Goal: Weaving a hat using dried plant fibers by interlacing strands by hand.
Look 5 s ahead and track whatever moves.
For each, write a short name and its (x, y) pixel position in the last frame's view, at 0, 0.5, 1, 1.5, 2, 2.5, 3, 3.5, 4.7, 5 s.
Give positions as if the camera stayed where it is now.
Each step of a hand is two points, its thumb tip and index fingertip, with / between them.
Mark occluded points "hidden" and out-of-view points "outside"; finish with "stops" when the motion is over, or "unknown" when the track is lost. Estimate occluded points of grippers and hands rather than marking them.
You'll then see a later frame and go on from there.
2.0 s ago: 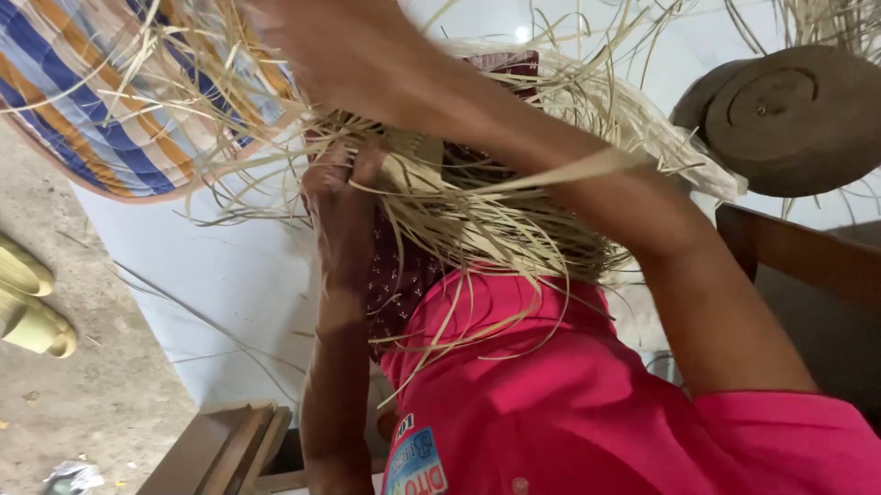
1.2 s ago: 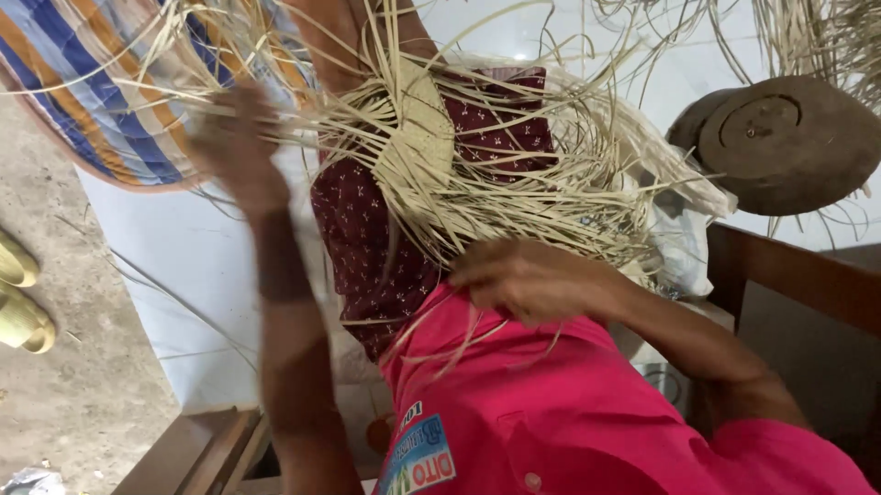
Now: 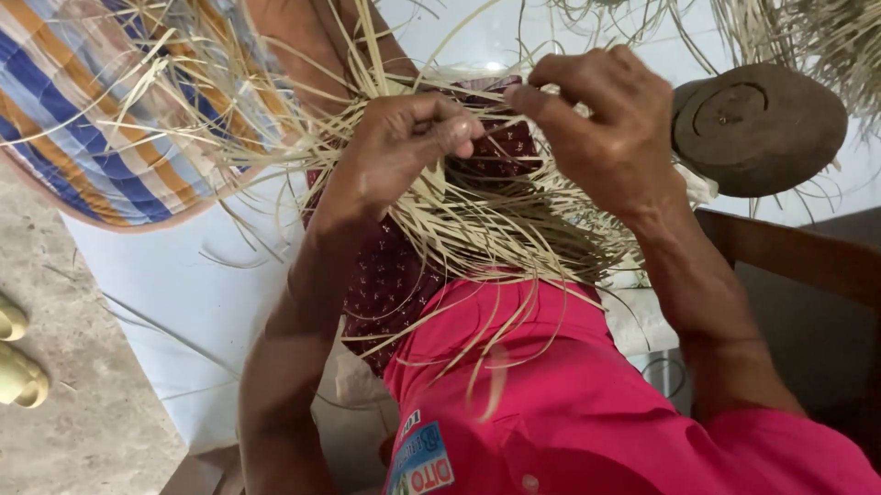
partly woven straw hat with loose fiber strands: (424, 176) (423, 181) (432, 163) (432, 158) (432, 167) (427, 163) (428, 157) (427, 156) (421, 145) (407, 146)
left hand: (470, 134)/(476, 136) (460, 123)/(462, 129) (444, 103)/(457, 96) (440, 113)/(451, 108) (450, 144)/(448, 142) (440, 135)/(425, 123) (433, 132)/(428, 128) (424, 128)/(430, 123) (436, 128)/(432, 129) (342, 157)/(345, 147)
right hand: (532, 75)/(522, 94) (512, 84)/(507, 91) (454, 129)/(459, 125) (460, 137)/(460, 146) (456, 144)/(460, 134) (455, 128)/(458, 123) (447, 129)/(447, 120) (447, 134)/(446, 131) (470, 122)/(476, 113) (505, 101)/(482, 69)

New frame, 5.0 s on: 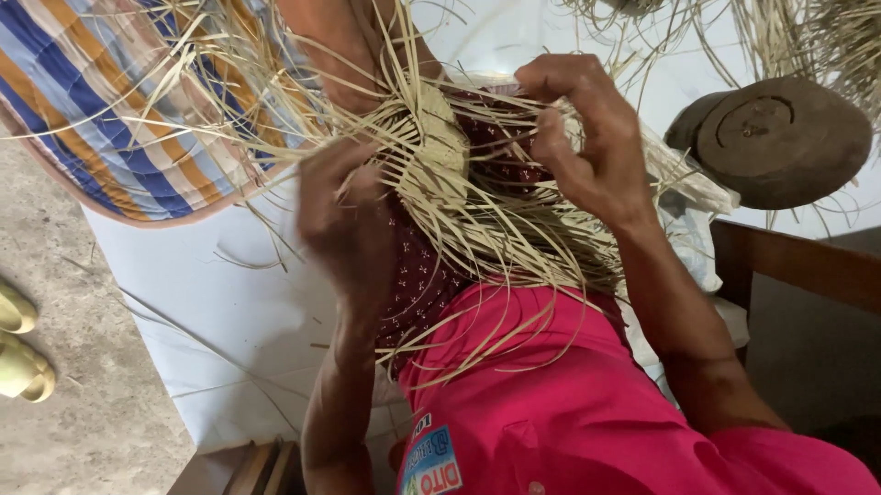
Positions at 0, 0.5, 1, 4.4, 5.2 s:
left hand: (373, 166)/(375, 156) (373, 182)/(395, 205) (386, 177)/(394, 222) unknown
right hand: (539, 120)/(519, 87) (483, 173)/(462, 166) (472, 198)/(452, 182) unknown

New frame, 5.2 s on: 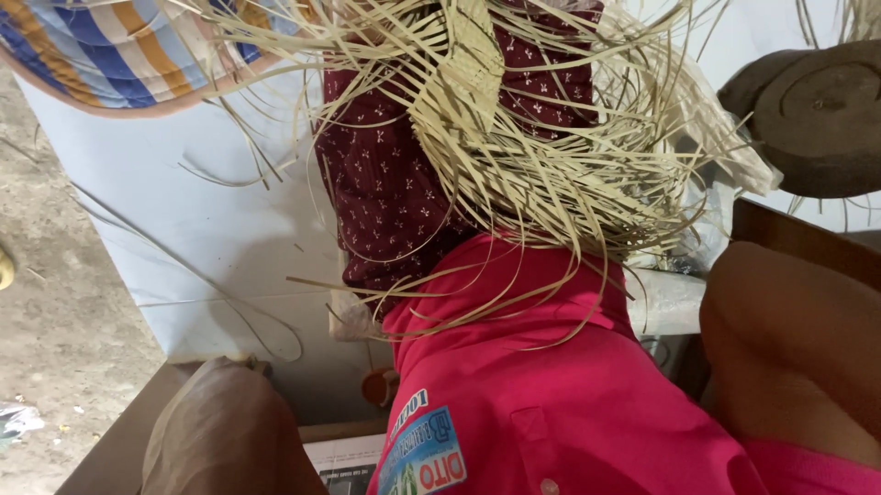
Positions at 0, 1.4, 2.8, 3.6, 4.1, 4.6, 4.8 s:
partly woven straw hat with loose fiber strands: (465, 94) (465, 94) (448, 95) (433, 85) (438, 91) (432, 87) (433, 95)

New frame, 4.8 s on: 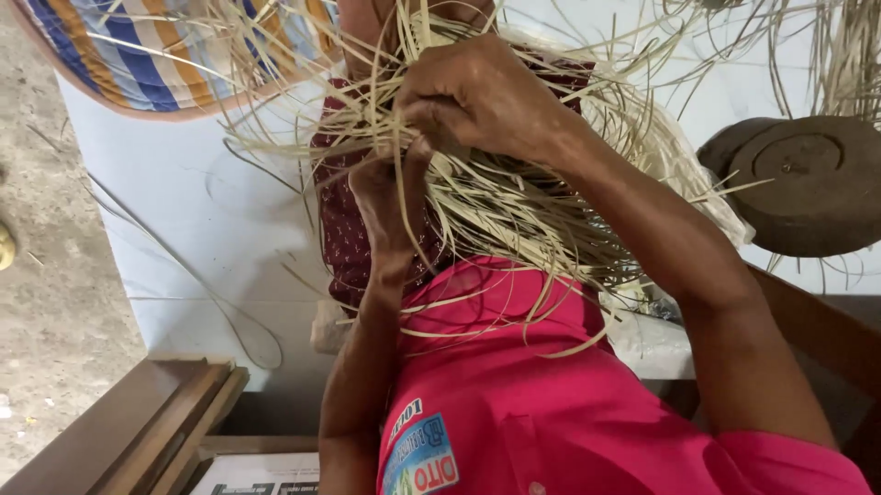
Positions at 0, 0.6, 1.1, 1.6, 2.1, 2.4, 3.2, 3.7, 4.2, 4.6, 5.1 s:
partly woven straw hat with loose fiber strands: (443, 140) (452, 147) (451, 135) (444, 129) (442, 127) (447, 125) (442, 126) (447, 125) (444, 126) (431, 128) (432, 160)
left hand: (426, 148)/(422, 184) (434, 150)/(434, 152) (433, 141)/(434, 148) (416, 132)/(415, 167) (417, 138)/(414, 140) (418, 122)/(408, 143) (428, 137)/(431, 133) (431, 113)/(391, 124) (433, 129)/(435, 130) (429, 132)/(405, 126) (332, 100)/(343, 106)
right hand: (405, 109)/(413, 119) (346, 50)/(359, 70) (461, 124)/(428, 117) (452, 171)/(447, 147) (405, 96)/(393, 85) (384, 47)/(390, 37) (432, 167)/(420, 175) (581, 252)/(557, 242) (452, 124)/(437, 117) (428, 148)/(416, 135) (377, 146)/(338, 149)

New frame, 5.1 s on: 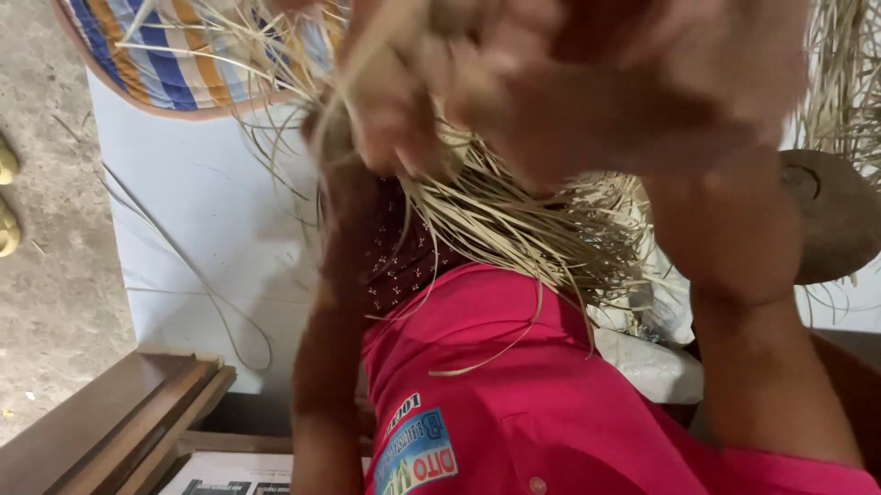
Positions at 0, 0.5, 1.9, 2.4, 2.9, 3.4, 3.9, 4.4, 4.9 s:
partly woven straw hat with loose fiber strands: (447, 151) (444, 129) (427, 141) (431, 138) (431, 143) (431, 136) (434, 135) stops
left hand: (346, 93)/(356, 100) (163, 183)/(213, 161) (384, 171)/(392, 168) (394, 163)/(393, 172) (404, 164)/(406, 175) (402, 171)/(402, 173) (392, 163)/(402, 161) (389, 159)/(379, 147) (402, 169)/(396, 159)
right hand: (411, 121)/(378, 116) (423, 196)/(440, 125) (505, 243)/(504, 260) (443, 163)/(417, 150) (414, 159)/(403, 150) (425, 153)/(397, 144) (430, 188)/(433, 183) (422, 182)/(413, 181) (406, 172)/(398, 166)

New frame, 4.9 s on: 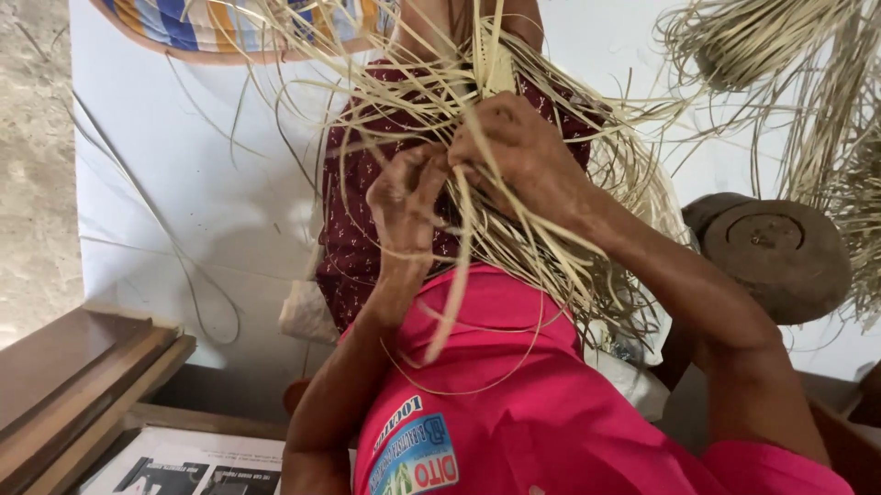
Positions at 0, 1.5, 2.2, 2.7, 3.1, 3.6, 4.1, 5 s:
partly woven straw hat with loose fiber strands: (485, 131) (488, 128) (492, 126) (487, 136) (489, 137) (494, 142) (505, 143) (515, 144)
left hand: (438, 164)/(435, 154) (452, 161)/(450, 152) (459, 155)/(459, 143) (468, 153)/(467, 138) (463, 140)/(479, 139) (463, 155)/(482, 143) (490, 138)/(486, 145) (498, 147)/(491, 150)
right hand: (455, 169)/(449, 161) (453, 137)/(448, 131) (482, 144)/(476, 142) (464, 89)/(458, 88) (490, 157)/(483, 142) (503, 162)/(496, 152) (516, 170)/(526, 133) (526, 180)/(518, 139)

